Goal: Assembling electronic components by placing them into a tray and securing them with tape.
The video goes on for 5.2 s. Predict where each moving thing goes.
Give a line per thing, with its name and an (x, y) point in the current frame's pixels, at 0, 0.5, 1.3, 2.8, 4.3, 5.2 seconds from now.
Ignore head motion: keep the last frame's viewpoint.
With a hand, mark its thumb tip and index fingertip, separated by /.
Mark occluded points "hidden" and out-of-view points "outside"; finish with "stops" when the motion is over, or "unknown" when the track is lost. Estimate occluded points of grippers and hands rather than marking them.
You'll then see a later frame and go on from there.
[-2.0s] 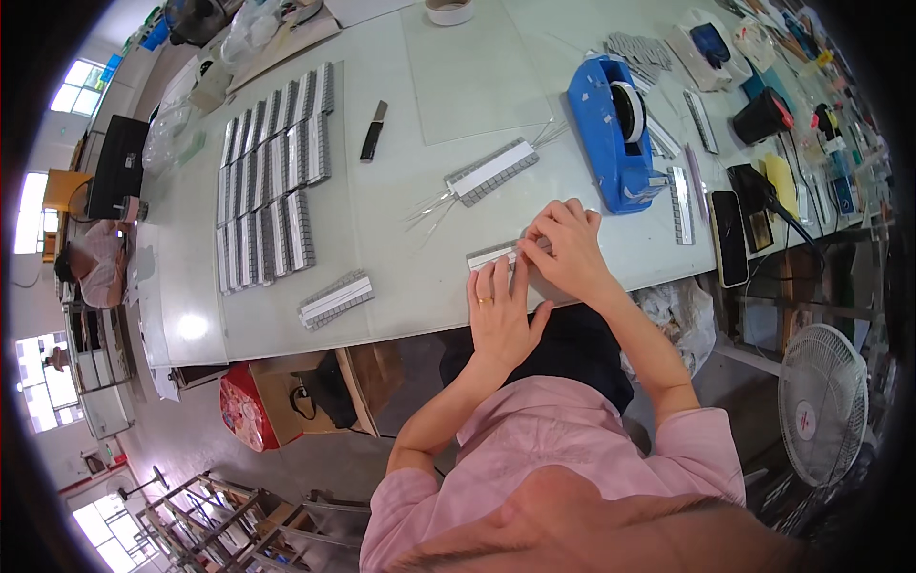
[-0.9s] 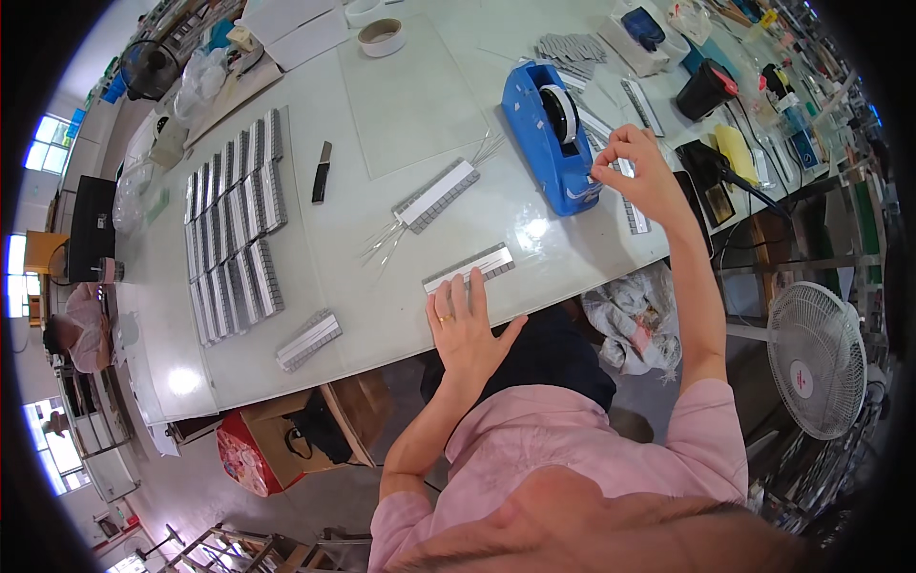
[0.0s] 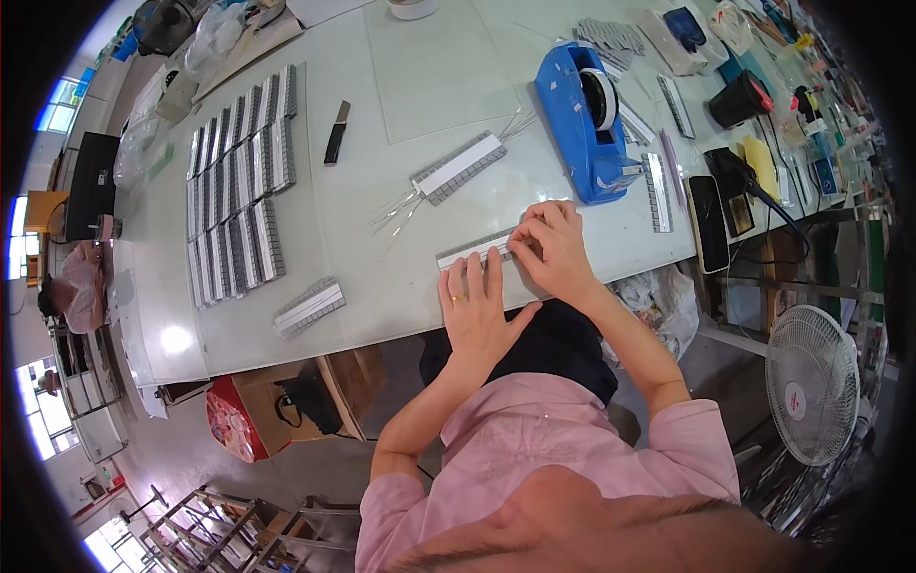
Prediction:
grey and white component strip with wire leads: (481, 252) (484, 250) (332, 302) (309, 308) stops
grey and white component strip with wire leads: (459, 165) (459, 165) (461, 166) (488, 265) stops
left hand: (533, 301)/(494, 251) (535, 301)/(494, 250) (338, 314)/(334, 291) (537, 308)/(507, 261) (533, 309)/(503, 260) (530, 305)/(499, 260)
right hand: (516, 245)/(519, 239) (513, 245)/(515, 214) (485, 175)/(458, 152) (542, 263)/(530, 247) (513, 255)/(523, 244) (633, 189)/(641, 187)

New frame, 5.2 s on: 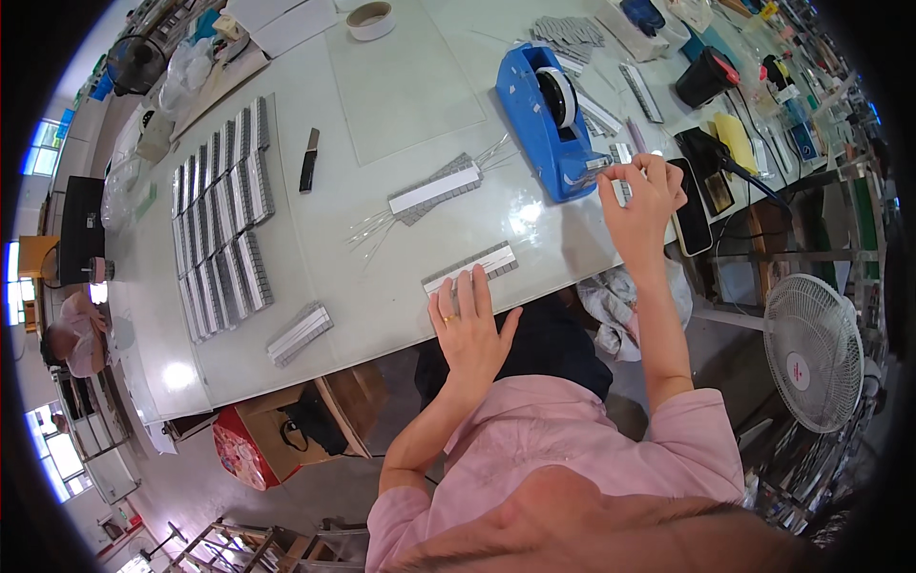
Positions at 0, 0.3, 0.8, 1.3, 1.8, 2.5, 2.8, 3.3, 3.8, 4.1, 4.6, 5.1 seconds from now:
grey and white component strip with wire leads: (469, 271) (466, 270) (466, 271) (477, 291) (293, 333) stops
grey and white component strip with wire leads: (435, 189) (435, 189) (435, 189) (435, 189) (435, 185) (463, 274) stops
left hand: (513, 308)/(477, 267) (514, 307)/(479, 267) (513, 309)/(480, 268) (493, 316)/(481, 286) (298, 339)/(291, 320) (504, 317)/(483, 276) (508, 315)/(483, 274) (514, 316)/(472, 273) (508, 313)/(476, 275) (507, 316)/(469, 274) stops
right hand: (602, 180)/(609, 178) (520, 250)/(523, 244) (497, 269)/(500, 259) (471, 219)/(460, 181) (451, 194)/(430, 173) (531, 275)/(521, 263) (523, 266)/(512, 252) (492, 268)/(488, 258) (434, 286)/(436, 274) (475, 266)/(484, 261) (477, 266)/(487, 260) (539, 215)/(540, 208)

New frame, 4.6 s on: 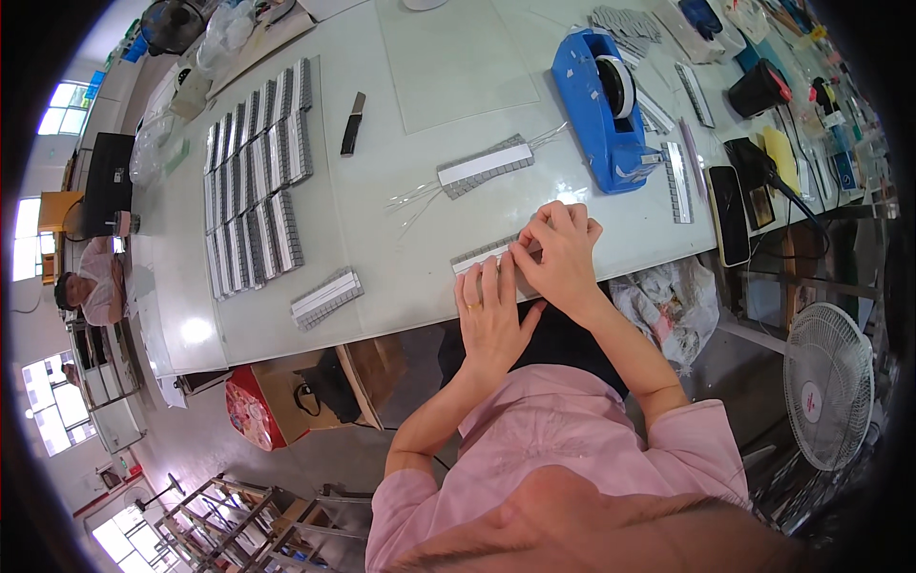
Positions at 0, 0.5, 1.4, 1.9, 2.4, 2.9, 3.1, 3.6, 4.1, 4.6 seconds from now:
grey and white component strip with wire leads: (495, 256) (497, 253) (500, 252) (497, 254) (498, 253) (499, 252) (498, 251) (500, 253) (355, 293) (326, 296)
grey and white component strip with wire leads: (485, 165) (485, 165) (485, 165) (485, 165) (485, 165) (485, 165) (485, 165) (485, 165) (487, 163) (499, 211)
left hand: (536, 302)/(509, 255) (538, 299)/(507, 253) (541, 297)/(509, 253) (540, 298)/(510, 253) (535, 303)/(510, 253) (536, 302)/(510, 253) (537, 301)/(510, 253) (535, 297)/(509, 255) (361, 304)/(358, 282) (477, 315)/(475, 286)
right hand: (517, 249)/(528, 244) (587, 205)/(589, 198) (563, 240)/(567, 233) (530, 253)/(533, 245) (529, 263)/(527, 253) (531, 262)/(529, 254) (534, 256)/(531, 242) (544, 214)/(542, 177) (509, 172)/(487, 148) (524, 222)/(508, 190)

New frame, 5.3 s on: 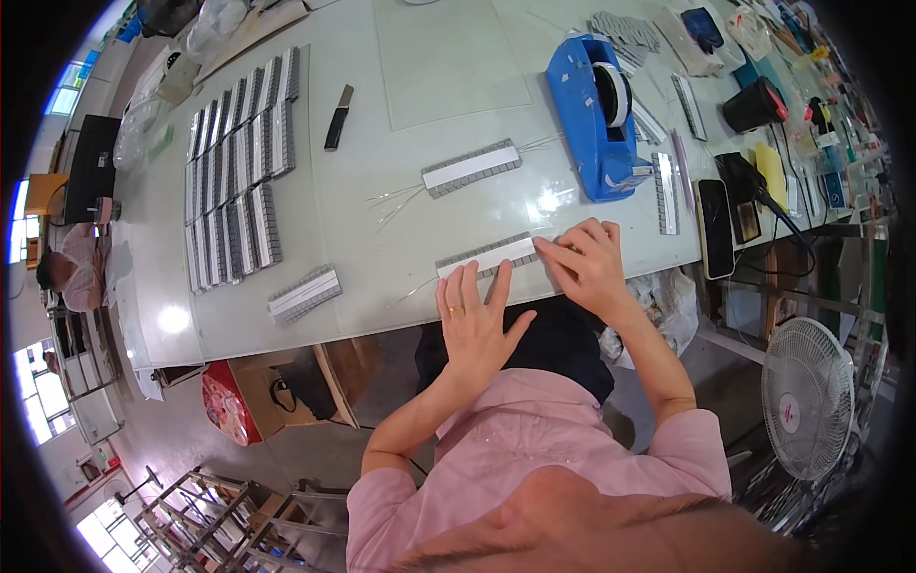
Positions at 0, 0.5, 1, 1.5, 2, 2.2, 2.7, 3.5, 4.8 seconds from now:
grey and white component strip with wire leads: (485, 259) (484, 258) (489, 257) (482, 260) (482, 259) (483, 257) (485, 256) (480, 258) (304, 295)
left hand: (527, 310)/(507, 263) (534, 309)/(507, 259) (521, 305)/(498, 257) (523, 304)/(496, 264) (526, 302)/(496, 258) (525, 302)/(493, 258) (523, 301)/(494, 259) (524, 302)/(496, 259) (348, 311)/(346, 291)
right hand: (553, 258)/(538, 241) (541, 264)/(536, 244) (418, 289)/(429, 271) (500, 250)/(509, 249) (519, 246)/(526, 242) (612, 197)/(614, 191) (639, 180)/(646, 176) (513, 259)/(517, 250) (489, 179)/(478, 156)

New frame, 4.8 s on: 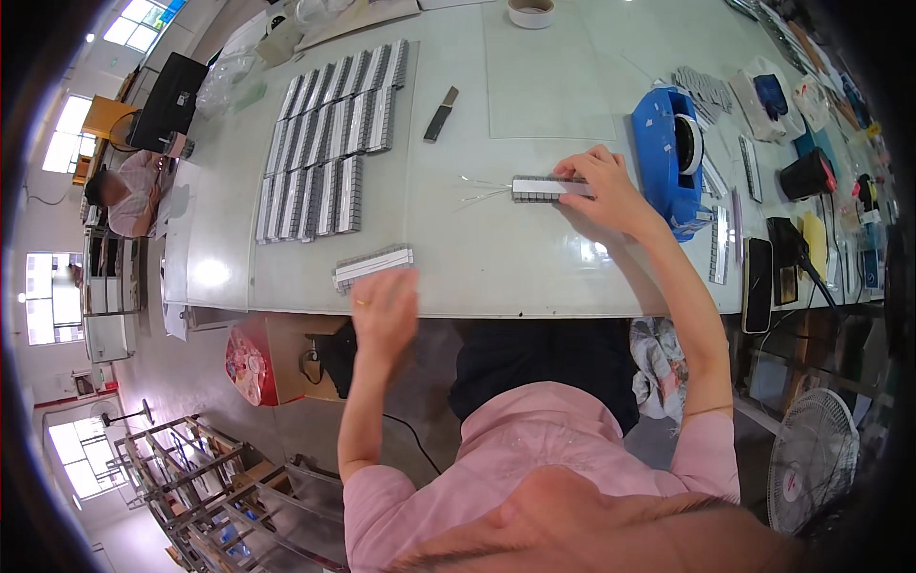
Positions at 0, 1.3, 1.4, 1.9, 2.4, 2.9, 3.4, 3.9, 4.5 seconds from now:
grey and white component strip with wire leads: (555, 188) (553, 269) (554, 270) (555, 269) (556, 271) (553, 271) (553, 270) stops
left hand: (413, 292)/(418, 272) (589, 332)/(581, 274) (588, 334)/(580, 274) (583, 326)/(572, 272) (573, 317)/(566, 273) stops
right hand: (569, 202)/(563, 179) (602, 285)/(598, 267) (605, 285)/(602, 265) (587, 294)/(581, 269) (486, 280)/(500, 262) (574, 266)/(580, 266) (580, 268)/(588, 268) (705, 213)/(709, 205) (614, 262)/(621, 258)

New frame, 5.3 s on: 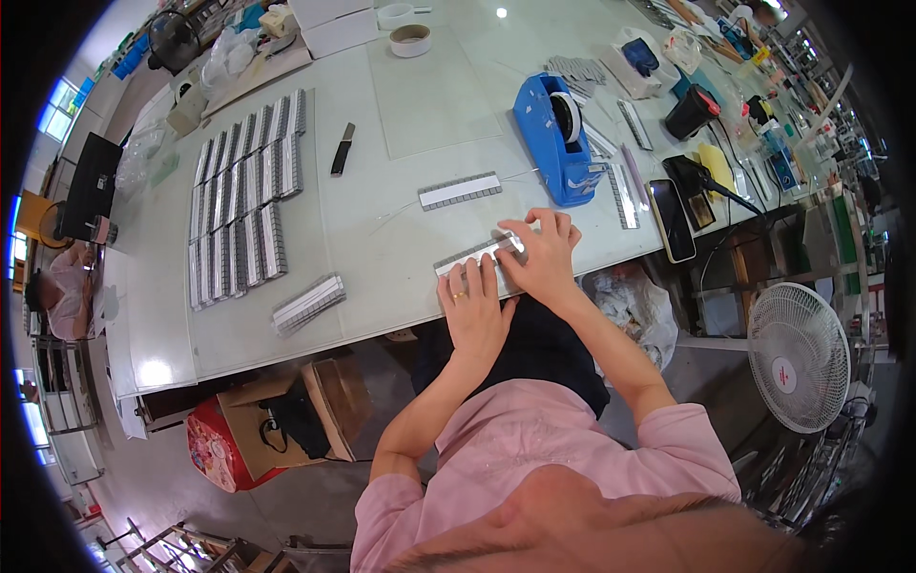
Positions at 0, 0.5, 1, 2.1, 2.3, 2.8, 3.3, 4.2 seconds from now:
left hand: (512, 299)/(487, 257) (493, 307)/(480, 266) (549, 316)/(567, 303) (569, 266)/(580, 250) (566, 263)/(578, 249) (579, 276)/(589, 260) (591, 287)/(598, 270) (595, 286)/(601, 269)
right hand: (504, 252)/(507, 231) (696, 125)/(700, 122) (717, 143)/(714, 143) (724, 116)/(719, 115) (724, 115)/(719, 115) (724, 109)/(719, 111) stops

